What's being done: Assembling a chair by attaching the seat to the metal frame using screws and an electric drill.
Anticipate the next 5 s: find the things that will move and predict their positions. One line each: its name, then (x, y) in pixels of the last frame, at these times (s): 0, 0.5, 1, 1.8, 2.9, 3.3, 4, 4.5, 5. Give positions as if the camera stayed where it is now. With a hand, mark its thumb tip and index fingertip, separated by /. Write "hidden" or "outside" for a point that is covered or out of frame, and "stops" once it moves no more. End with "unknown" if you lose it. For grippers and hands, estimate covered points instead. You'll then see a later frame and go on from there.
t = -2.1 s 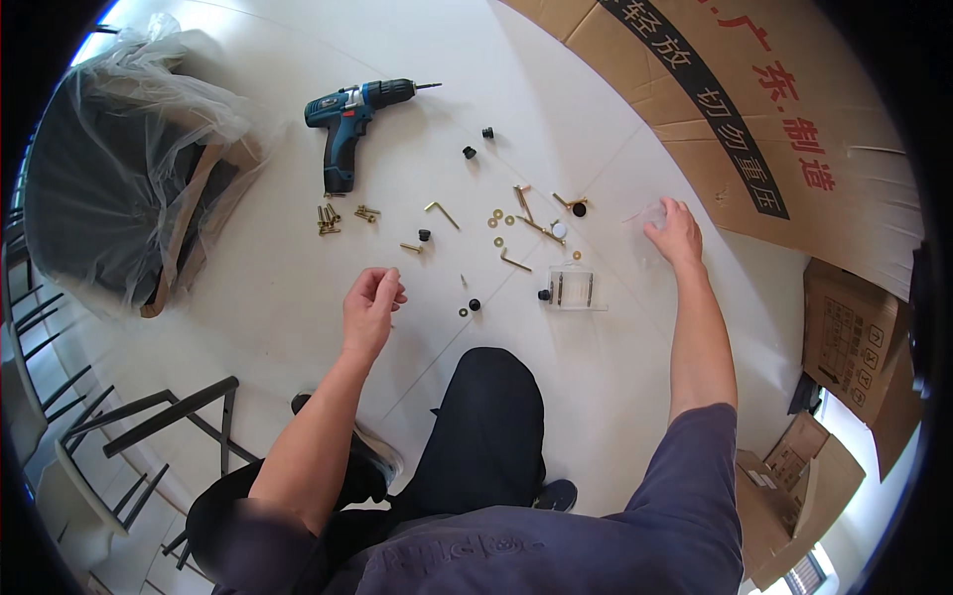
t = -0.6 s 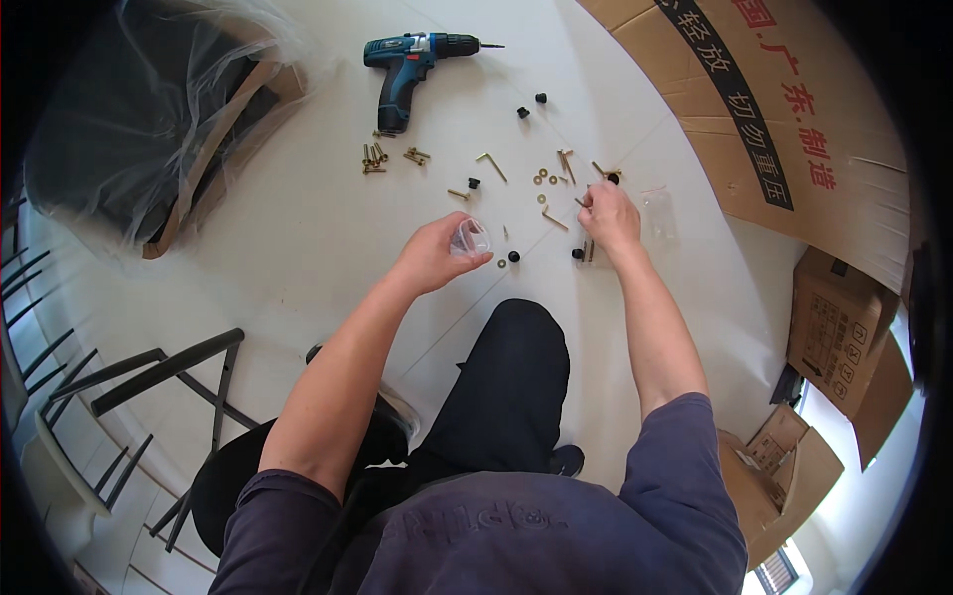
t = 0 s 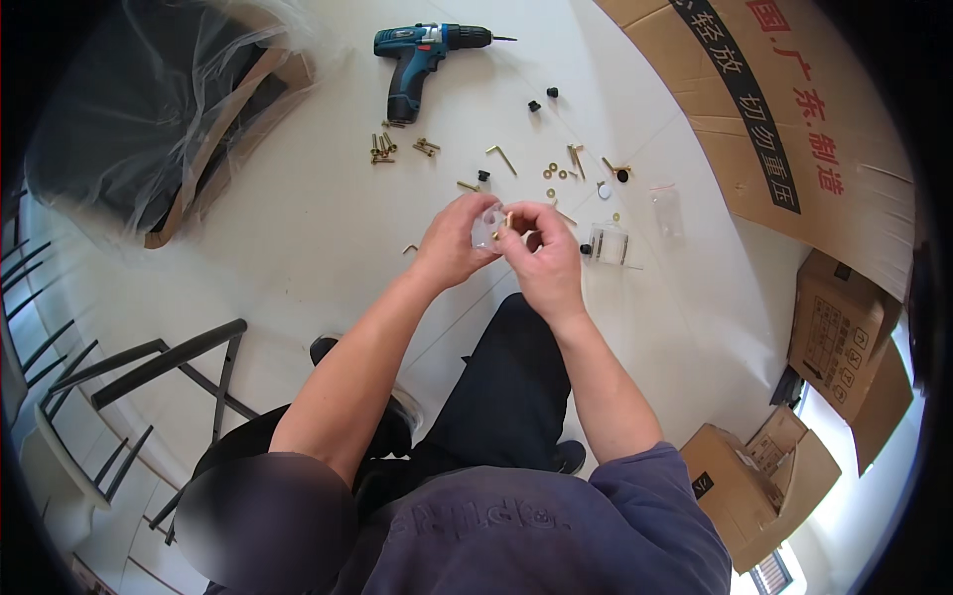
small clear plastic bag: (490, 228) (485, 231) (487, 229) (475, 219) (462, 213) (465, 207) (473, 214) stops
brass hex key: (563, 214) (563, 214) (563, 214) (563, 214) (563, 214) (563, 214) (486, 208) hidden hidden
left hand: (504, 244)/(495, 207) (496, 244)/(489, 213) (499, 242)/(491, 214) (487, 233)/(476, 205) (471, 226)/(458, 198) (480, 222)/(467, 193) stops
right hand: (509, 232)/(510, 213) (622, 181)/(622, 156) (615, 173)/(614, 167) (581, 162)/(594, 152) (505, 157)/(510, 142) (481, 210)/(479, 187) (506, 217)/(508, 205) (605, 199)/(614, 186) (609, 197)/(607, 193)

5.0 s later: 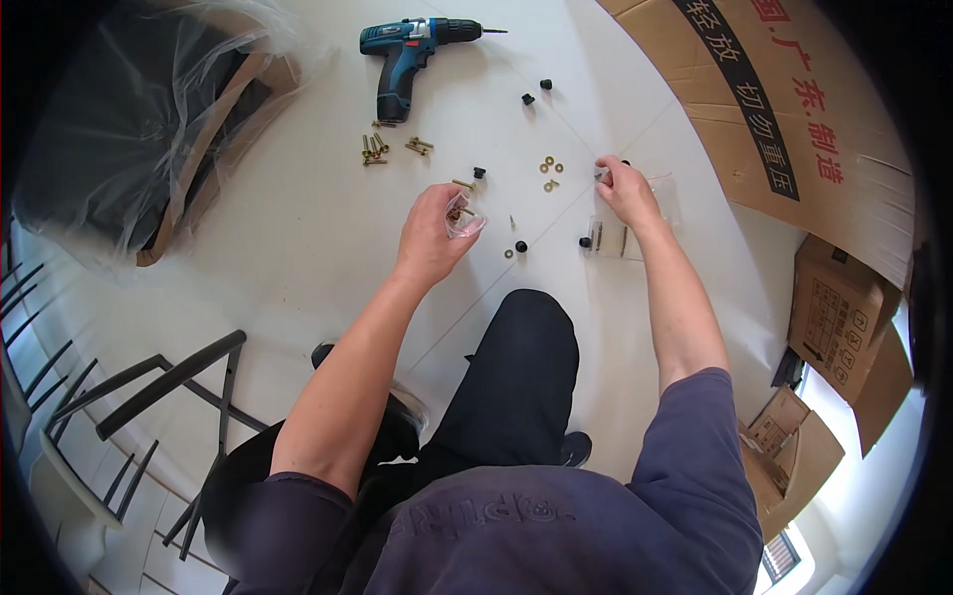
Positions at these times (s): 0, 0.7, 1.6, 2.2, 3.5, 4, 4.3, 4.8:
small clear plastic bag: (465, 217) (474, 214) (469, 213) (478, 221) (454, 184) (461, 193) stops
brass hex key: (405, 252) (405, 252) (405, 252) (405, 252) (490, 176) hidden hidden hidden
left hand: (476, 225)/(462, 198) (486, 225)/(474, 194) (477, 220)/(465, 191) (485, 227)/(478, 195) (461, 191)/(445, 158) (468, 206)/(458, 175) stops
right hand: (606, 188)/(603, 183) (519, 210)/(514, 197) (523, 252)/(518, 235) (487, 237)/(490, 222) (506, 188)/(517, 182) (520, 223)/(525, 213) (519, 249)/(520, 238) (523, 261)/(520, 251)

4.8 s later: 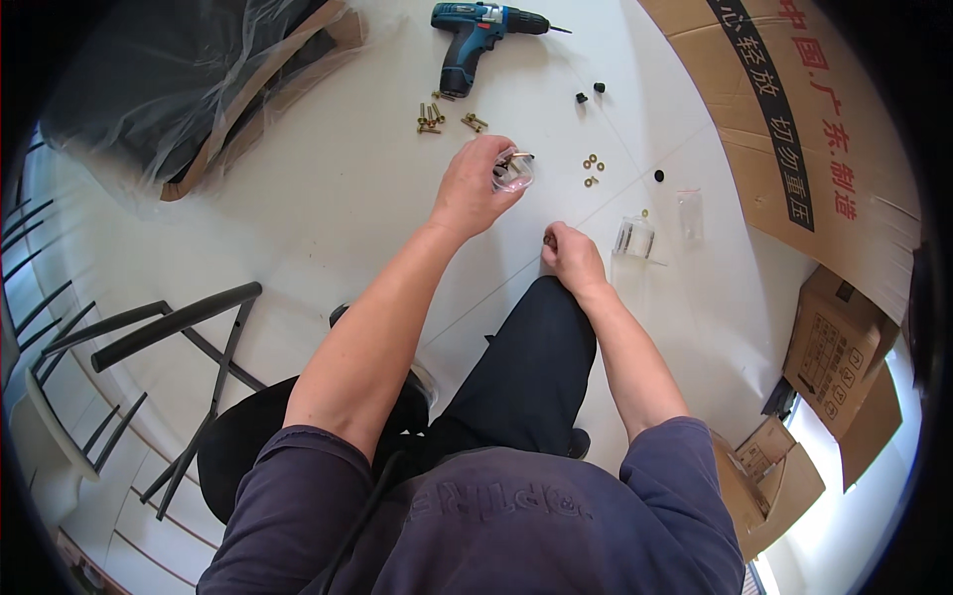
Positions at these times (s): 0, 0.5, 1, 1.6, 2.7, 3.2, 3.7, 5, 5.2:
small clear plastic bag: (514, 170) (520, 185) (515, 186) (494, 166) (509, 177) (515, 180) stops
brass washer: (548, 241) (566, 224) hidden hidden hidden hidden hidden hidden hidden
left hand: (519, 181)/(509, 150) (525, 197)/(520, 166) (528, 201)/(517, 172) (507, 178)/(490, 153) (521, 184)/(511, 155) (526, 191)/(518, 163) (534, 198)/(527, 169) (528, 196)/(518, 168) (526, 195)/(517, 168)
right hand: (551, 252)/(550, 241) (555, 233)/(563, 224) (582, 191)/(585, 173) (573, 113)/(575, 104) (532, 169)/(522, 149) (654, 177)/(661, 168) (555, 201)/(550, 174) (602, 175)/(606, 176) (602, 177)/(605, 176)

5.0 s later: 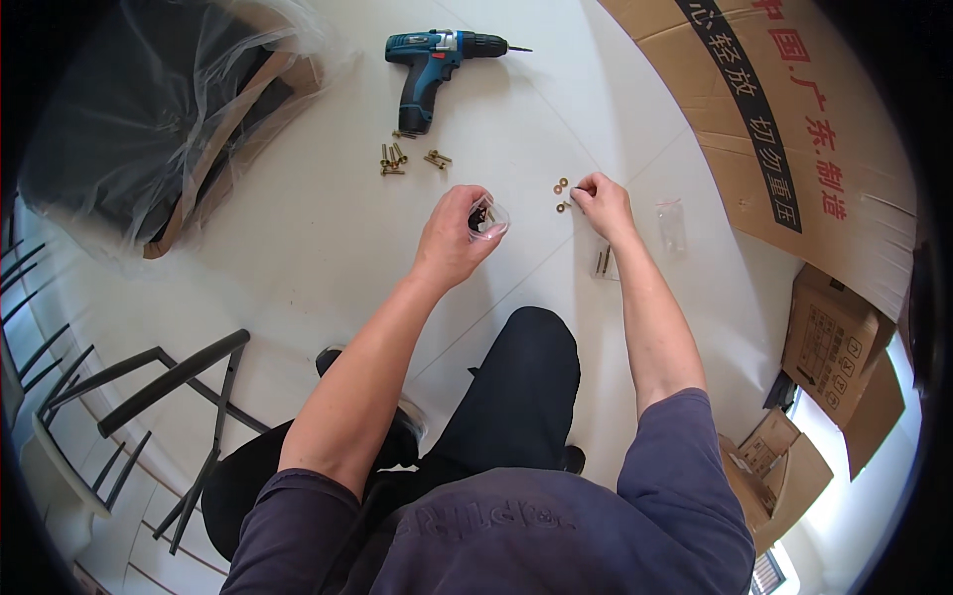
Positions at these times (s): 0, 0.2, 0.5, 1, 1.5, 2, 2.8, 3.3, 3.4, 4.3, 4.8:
right hand: (578, 195)/(582, 194) (577, 196)/(581, 195) (575, 193)/(577, 190) (507, 221)/(507, 208) (568, 191)/(572, 183) (569, 194)/(568, 187) (546, 187)/(543, 178) (522, 159)/(525, 149) (518, 159)/(518, 154) (569, 214)/(566, 204) (539, 218)/(536, 205)

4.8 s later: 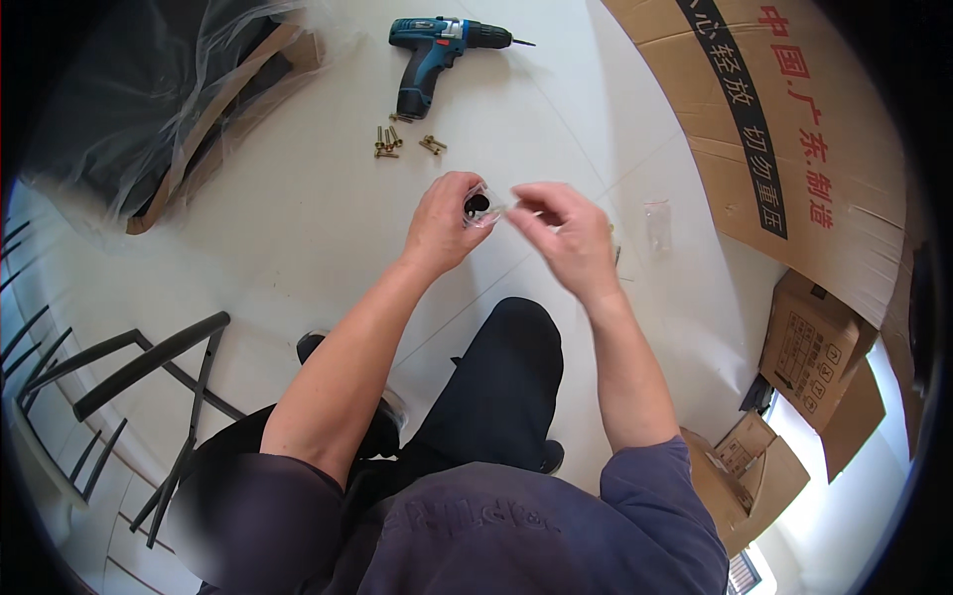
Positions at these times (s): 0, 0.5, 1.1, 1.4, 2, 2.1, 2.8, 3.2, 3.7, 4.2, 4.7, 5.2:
small clear plastic bag: (481, 207) (480, 208) (488, 212) (517, 221) (602, 273) (604, 273) (602, 280) (611, 283) (598, 256) (572, 204) (583, 193) (583, 193)
small yellowish washer: hidden (608, 225) (513, 201) hidden hidden hidden hidden hidden hidden hidden hidden hidden
left hand: (486, 217)/(477, 188) (487, 219)/(479, 191) (492, 224)/(487, 194) (517, 236)/(527, 199) (608, 279)/(617, 255) (610, 280)/(614, 264) (606, 293)/(606, 282) (606, 298)/(604, 279) (596, 267)/(594, 251) (547, 193)/(532, 187) (526, 177)/(514, 179) (406, 158)/(394, 145)
right hand: (534, 207)/(531, 195) (609, 231)/(613, 225) (529, 218)/(526, 193) (548, 228)/(543, 198) (634, 276)/(638, 284) (645, 277)/(647, 286) (645, 273)/(639, 273) (646, 263)/(641, 271) (641, 259)/(635, 269) (600, 193)/(597, 201) (602, 207)/(613, 192) (481, 237)/(485, 215)

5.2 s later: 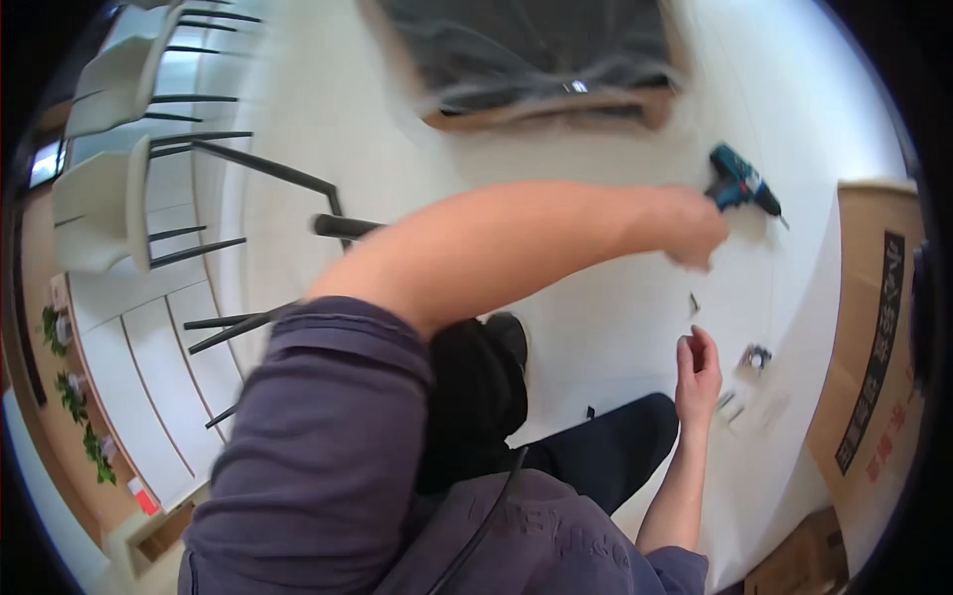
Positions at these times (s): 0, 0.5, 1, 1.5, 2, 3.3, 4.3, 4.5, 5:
large translucent plastic cover: (529, 62) (529, 62) (529, 62) (529, 62) (529, 62) outside (595, 21) (617, 47) (615, 10)
left hand: (697, 268)/(690, 249) (388, 226)/(411, 224) (356, 179)/(343, 200) (349, 172)/(355, 191) (259, 145)/(302, 100) outside outside outside (422, 131)/(400, 145)
right hand: (685, 345)/(693, 331) (703, 412)/(715, 392) (782, 531)/(785, 520) unknown

